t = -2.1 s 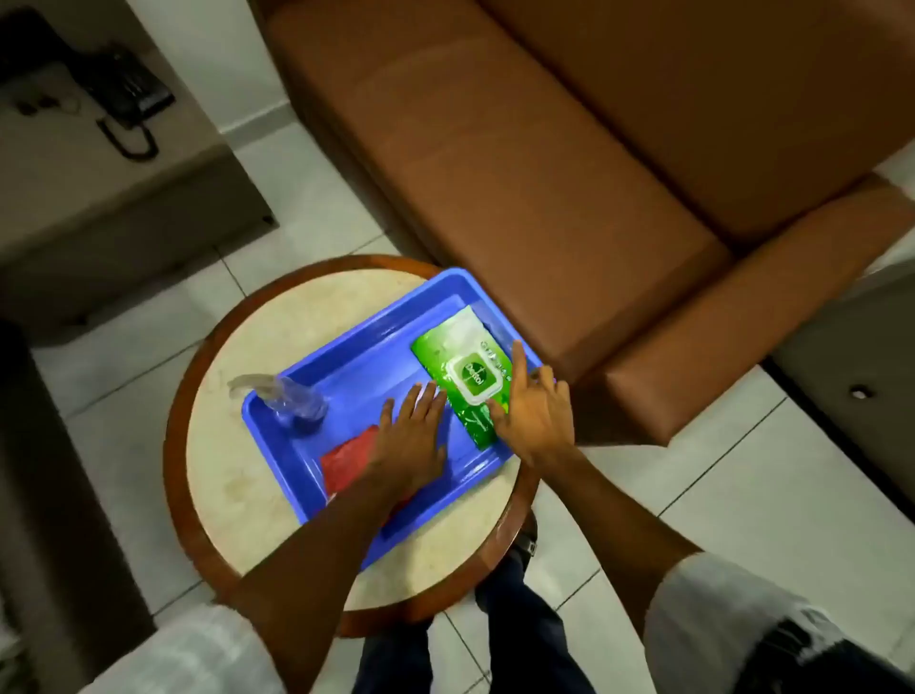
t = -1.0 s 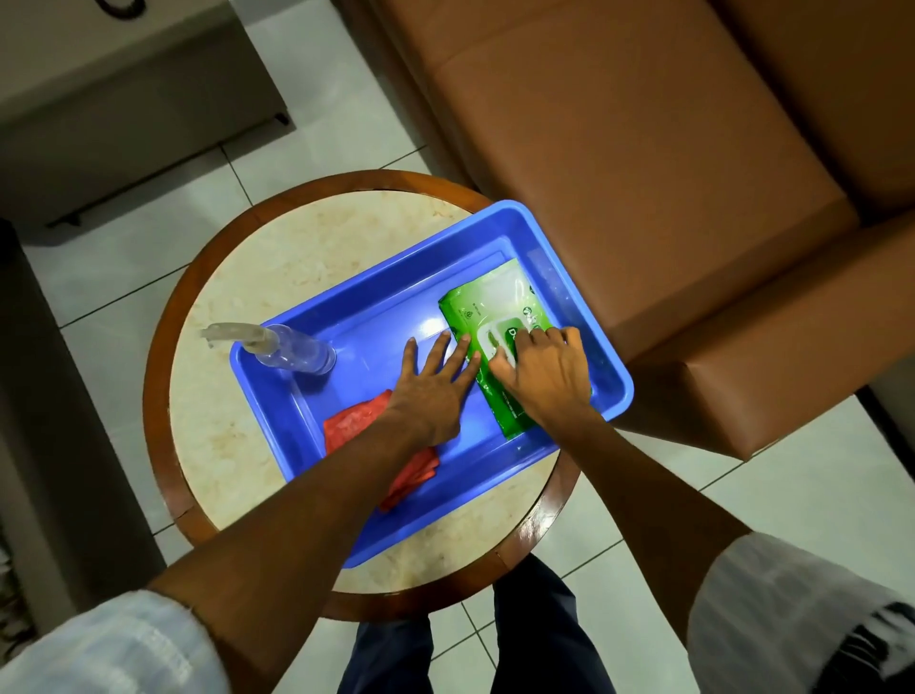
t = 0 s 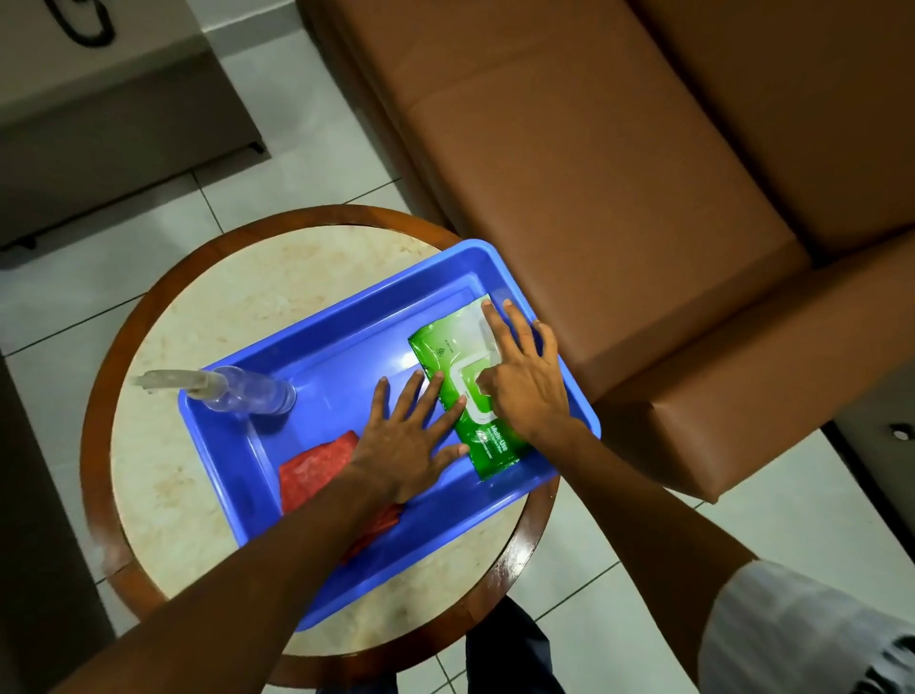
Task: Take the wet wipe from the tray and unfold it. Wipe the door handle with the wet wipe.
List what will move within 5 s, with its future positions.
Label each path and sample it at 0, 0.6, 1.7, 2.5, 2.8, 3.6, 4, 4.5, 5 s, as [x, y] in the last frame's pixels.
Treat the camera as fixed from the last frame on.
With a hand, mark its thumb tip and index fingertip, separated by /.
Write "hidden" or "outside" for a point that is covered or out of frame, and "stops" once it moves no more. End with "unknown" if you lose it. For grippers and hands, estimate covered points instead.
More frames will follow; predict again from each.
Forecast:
white wet wipe: hidden hidden [622, 431] hidden hidden [494, 525] [417, 454] [418, 449] outside
green wet wipe pack with flip lid: [475, 384] [478, 385] [485, 383] [485, 383] [485, 383] [490, 396] [474, 383] [472, 376] [467, 363]
left hand: [466, 447]/[466, 390] [469, 446]/[468, 391] [573, 449]/[576, 468] unknown
right hand: [481, 382]/[490, 399] [486, 392]/[491, 395] [627, 473]/[640, 460] unknown

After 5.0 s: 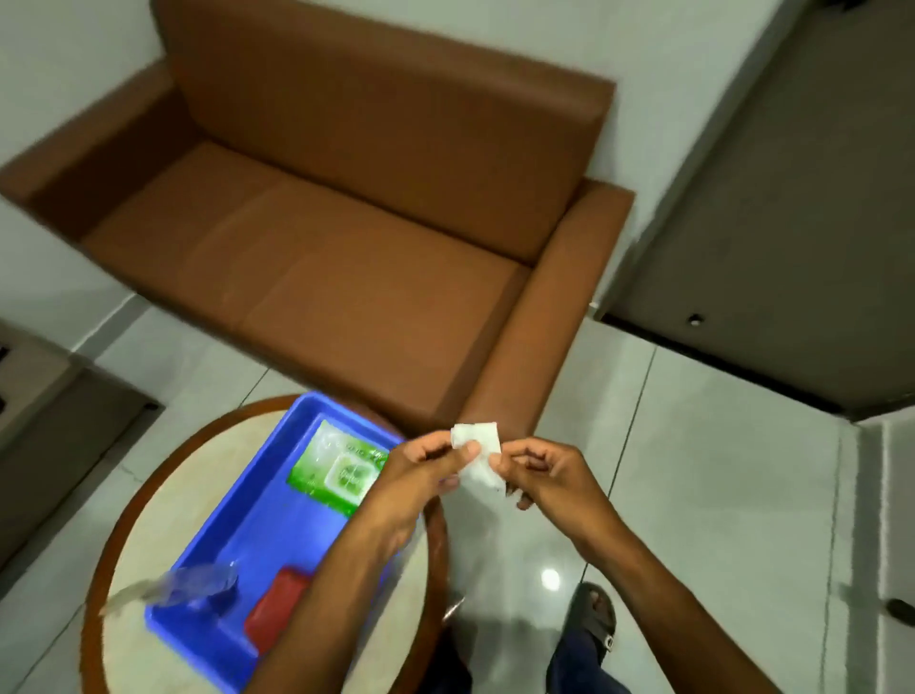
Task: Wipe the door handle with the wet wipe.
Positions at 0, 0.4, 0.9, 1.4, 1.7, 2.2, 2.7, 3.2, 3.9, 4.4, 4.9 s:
white wet wipe: [478, 452] outside outside outside outside outside outside outside outside outside outside
left hand: [481, 452]/[487, 444] [910, 306]/[870, 360] outside outside outside outside outside outside outside outside outside
right hand: [494, 459]/[490, 460] outside outside outside outside outside [914, 12]/outside outside outside outside outside

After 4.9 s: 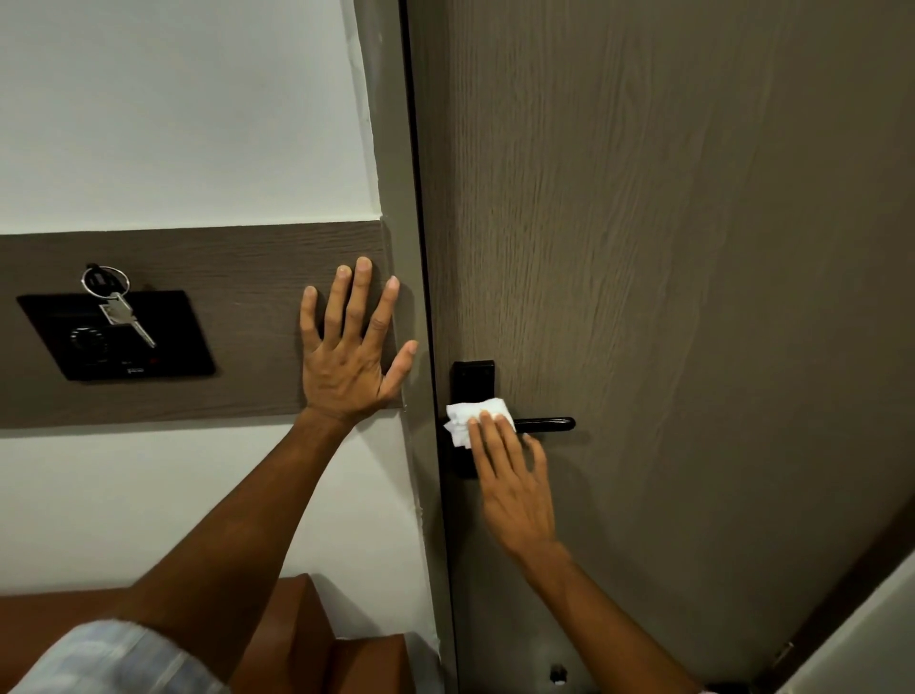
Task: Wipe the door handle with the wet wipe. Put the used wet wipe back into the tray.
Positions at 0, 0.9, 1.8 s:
white wet wipe: [479, 421] [546, 554] hidden
left hand: [412, 340]/[388, 277] [453, 508]/[445, 478] unknown
right hand: [495, 499]/[481, 428] [555, 558]/[562, 539] unknown

